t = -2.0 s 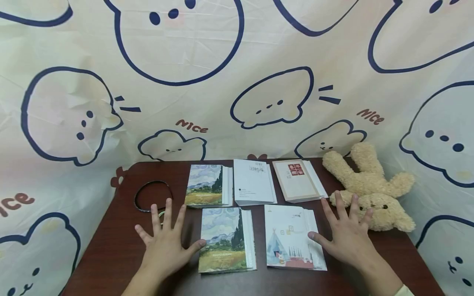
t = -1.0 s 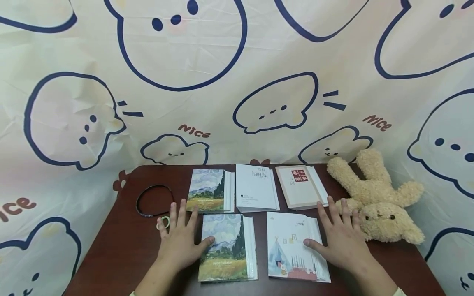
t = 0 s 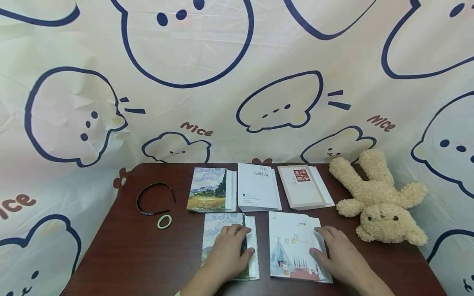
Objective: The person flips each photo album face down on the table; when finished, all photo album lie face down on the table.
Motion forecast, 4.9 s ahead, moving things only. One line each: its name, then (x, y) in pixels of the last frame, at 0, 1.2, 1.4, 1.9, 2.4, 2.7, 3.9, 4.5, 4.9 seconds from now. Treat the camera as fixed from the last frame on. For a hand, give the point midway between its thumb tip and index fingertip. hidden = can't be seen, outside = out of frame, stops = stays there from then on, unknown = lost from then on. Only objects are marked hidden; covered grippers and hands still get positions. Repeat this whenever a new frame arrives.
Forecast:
white photo album with teepee illustration and blue spine: (298, 246) (298, 245) (297, 245) (294, 243) (291, 242) (287, 241) (278, 238) (281, 238) (283, 237)
left hand: (247, 238) (269, 243) (268, 244) (265, 246) (267, 241) (267, 238) (269, 232) (273, 232) (276, 233)
right hand: (308, 239) (301, 242) (301, 242) (296, 240) (293, 240) (289, 239) (276, 238) (279, 235) (286, 231)

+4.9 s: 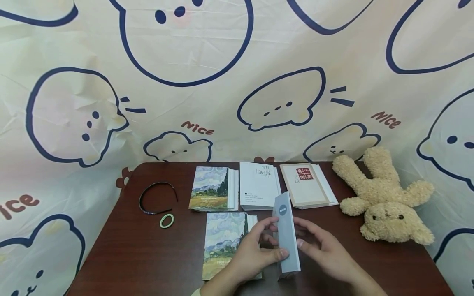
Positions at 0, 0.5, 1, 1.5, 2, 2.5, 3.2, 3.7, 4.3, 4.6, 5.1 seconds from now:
white photo album with teepee illustration and blue spine: (286, 237) (290, 237) (295, 237) (300, 238) (305, 240) (308, 242) (303, 243) stops
left hand: (278, 233) (283, 238) (288, 246) (286, 251) (285, 253) (285, 255) (283, 253) (281, 252) (270, 242) (260, 236) (246, 233)
right hand: (288, 230) (296, 227) (304, 227) (312, 227) (323, 229) (327, 236) (322, 241) (319, 241) (303, 234) (293, 232) (278, 231)

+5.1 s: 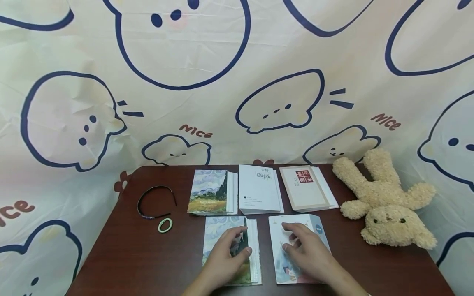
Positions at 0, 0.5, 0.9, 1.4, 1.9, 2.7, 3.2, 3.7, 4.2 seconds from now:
left hand: (245, 237) (229, 235) (219, 233) (209, 232) (205, 235) (200, 235) stops
right hand: (277, 235) (263, 237) (251, 239) (235, 244) (231, 246) (228, 247) (225, 247) (222, 247) (221, 247)

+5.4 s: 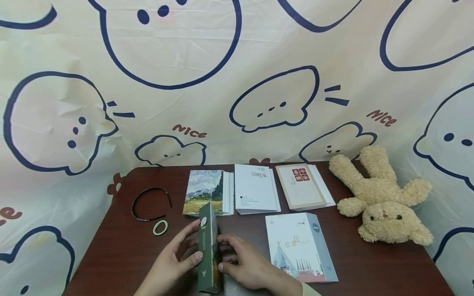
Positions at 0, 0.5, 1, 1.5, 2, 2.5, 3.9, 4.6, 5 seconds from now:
landscape painting photo album with green spine: (210, 248) (210, 248) (217, 248) (227, 248) (233, 248) (236, 249) (234, 252) (226, 252) (224, 253)
left hand: (198, 236) (200, 235) (207, 236) (215, 238) (220, 242) (222, 245) (219, 249) (213, 249) (211, 244)
right hand: (211, 251) (212, 248) (220, 239) (230, 236) (239, 234) (246, 235) (250, 243) (243, 246) (241, 244)

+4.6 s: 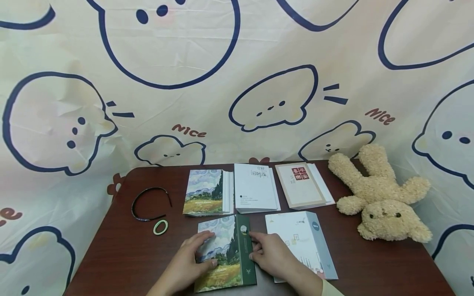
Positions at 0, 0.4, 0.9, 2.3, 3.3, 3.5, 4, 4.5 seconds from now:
landscape painting photo album with green spine: (208, 192) (208, 192) (208, 192) (208, 192) (208, 193) (206, 193) (200, 193) (195, 192)
left hand: (213, 248) (211, 243) (204, 235) (183, 209) unknown
right hand: (243, 245) (241, 243) (234, 234) (208, 210) (206, 203) (205, 204) (201, 205) (198, 204)

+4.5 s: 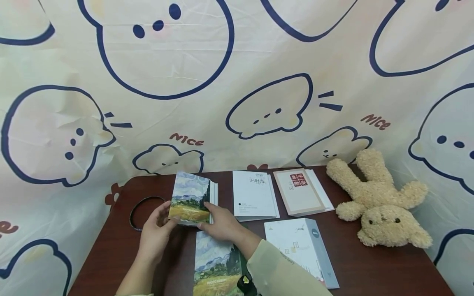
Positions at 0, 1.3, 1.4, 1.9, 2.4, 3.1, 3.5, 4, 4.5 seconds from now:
landscape painting photo album with green spine: (193, 200) (187, 196) (186, 196) (185, 196) (187, 196) (192, 196) (195, 195) (201, 196) (202, 197)
left hand: (169, 208) (172, 202) (173, 202) (175, 203) (171, 201) (176, 205) (181, 208) (185, 210) (185, 211)
right hand: (196, 212) (184, 213) (184, 212) (181, 212) (184, 205) (187, 199) (192, 197) (203, 198) (208, 200)

